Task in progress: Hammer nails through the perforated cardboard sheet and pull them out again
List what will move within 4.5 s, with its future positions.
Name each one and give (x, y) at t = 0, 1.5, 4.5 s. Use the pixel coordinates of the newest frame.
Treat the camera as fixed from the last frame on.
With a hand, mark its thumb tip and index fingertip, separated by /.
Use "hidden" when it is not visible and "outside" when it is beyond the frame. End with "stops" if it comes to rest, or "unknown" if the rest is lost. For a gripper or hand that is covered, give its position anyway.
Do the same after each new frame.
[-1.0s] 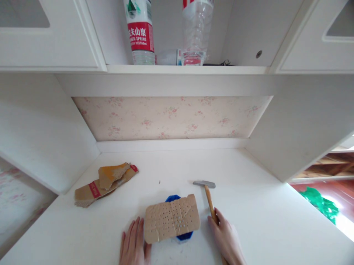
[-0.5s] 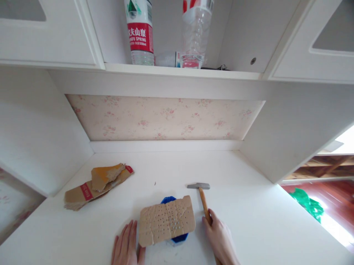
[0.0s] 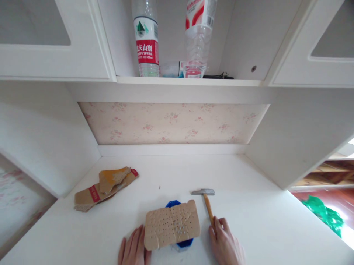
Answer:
perforated cardboard sheet: (172, 225) (172, 225) (170, 191)
left hand: (143, 246)/(146, 231) (142, 247)/(147, 233) (164, 192)/(170, 191)
right hand: (214, 225)/(210, 221) (215, 219)/(213, 214) (193, 205)/(188, 198)

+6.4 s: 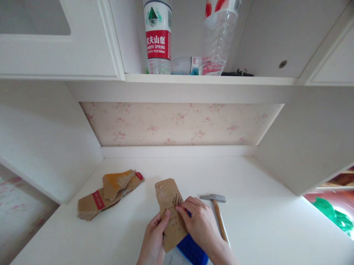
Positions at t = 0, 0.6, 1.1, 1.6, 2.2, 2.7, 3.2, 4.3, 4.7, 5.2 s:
perforated cardboard sheet: (171, 213) (171, 215) (172, 209) (173, 208) (173, 207) (161, 202) (158, 212) (161, 212) (163, 212) (165, 213)
left hand: (173, 211)/(176, 210) (172, 213)/(175, 212) (171, 207)/(173, 205) (172, 207)/(174, 205) (171, 206)/(173, 203) (159, 203)/(160, 198) (156, 211)/(156, 205) (159, 211)/(162, 209) (162, 211)/(165, 209) (163, 211)/(165, 208)
right hand: (180, 206)/(180, 215) (181, 206)/(177, 211) (184, 198)/(181, 193) (180, 211)/(172, 203) (183, 205)/(179, 217) (188, 190)/(187, 199) (185, 190)/(184, 193) (175, 198)/(171, 193) (169, 202)/(165, 205) (169, 203)/(167, 207)

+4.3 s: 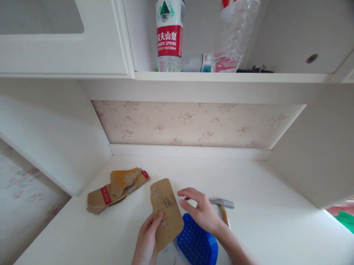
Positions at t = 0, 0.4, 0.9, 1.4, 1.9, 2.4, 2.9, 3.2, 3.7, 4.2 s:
perforated cardboard sheet: (166, 213) (168, 214) (170, 214) (169, 210) (164, 207) (162, 213) (159, 214) (159, 215) (160, 216) (165, 214)
left hand: (164, 212)/(167, 210) (167, 213)/(170, 210) (168, 213)/(170, 209) (167, 209)/(170, 207) (162, 209)/(165, 206) (160, 212)/(163, 208) (157, 215)/(159, 211) (157, 214)/(158, 210) (158, 216)/(160, 212) (165, 213)/(167, 211)
right hand: (180, 200)/(176, 194) (175, 203)/(170, 206) (174, 205)/(172, 208) (175, 211)/(167, 211) (178, 207)/(178, 220) (191, 187)/(191, 192) (186, 189)/(186, 192) (185, 195)/(181, 191) (185, 193)/(181, 191) (172, 207)/(169, 203)

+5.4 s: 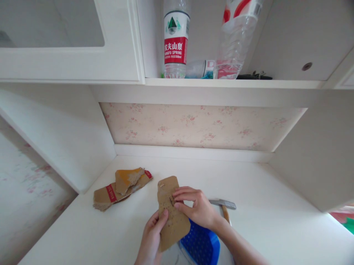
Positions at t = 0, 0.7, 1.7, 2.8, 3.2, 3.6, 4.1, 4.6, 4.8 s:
perforated cardboard sheet: (173, 212) (174, 211) (165, 216) (158, 219) (152, 220) (162, 219) stops
steel nail: hidden hidden (185, 190) (177, 179) (179, 184) (182, 190) (185, 197) hidden hidden
left hand: (169, 211)/(172, 210) (172, 210)/(175, 210) (162, 216)/(165, 213) (157, 218)/(158, 217) (150, 220)/(151, 219) (160, 219)/(160, 219) stops
right hand: (176, 204)/(172, 200) (180, 203)/(177, 214) (191, 189)/(191, 195) (185, 197)/(178, 181) (178, 184)/(175, 184) (188, 198)/(187, 197) (189, 195)/(185, 197) (186, 198)/(184, 200) (186, 197)/(181, 191)

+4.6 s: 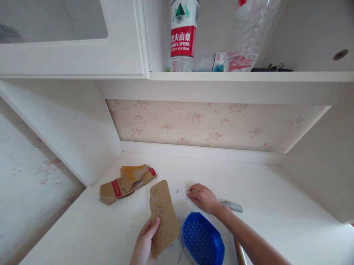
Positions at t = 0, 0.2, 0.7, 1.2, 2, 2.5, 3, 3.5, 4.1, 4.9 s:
perforated cardboard sheet: (164, 217) (163, 217) (163, 218) (167, 215) (175, 217) (178, 214) (179, 216) (171, 221) stops
left hand: (162, 217)/(164, 216) (161, 217)/(163, 216) (160, 216)/(162, 215) (164, 215)/(166, 214) (170, 217)/(175, 213) (175, 213)/(180, 213) (174, 216)/(179, 216) (166, 222)/(170, 219) (164, 227)/(169, 222) (167, 222)/(171, 216)
right hand: (190, 197)/(188, 199) (190, 196)/(185, 190) (191, 194)/(186, 190) (189, 189)/(185, 188) (174, 214)/(171, 218) (182, 206)/(175, 205) (181, 209)/(180, 219) (198, 189)/(198, 197) (191, 187)/(186, 188) (192, 194)/(187, 188)

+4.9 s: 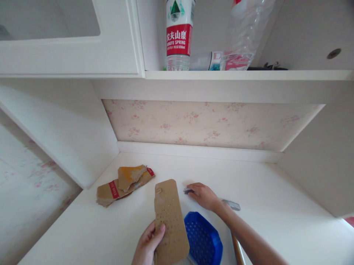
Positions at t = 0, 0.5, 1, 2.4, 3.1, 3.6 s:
perforated cardboard sheet: (170, 223) (195, 233) (195, 234) (189, 224) (185, 228) (185, 228)
steel nail: hidden (187, 181) (187, 181) (187, 181) (187, 181) (169, 193)
left hand: (164, 223)/(168, 217) (176, 242)/(187, 226) (194, 257)/(199, 238) (184, 245)/(188, 239) unknown
right hand: (190, 193)/(185, 188) (225, 215)/(217, 210) (233, 242)/(224, 229) (212, 217)/(207, 209) unknown

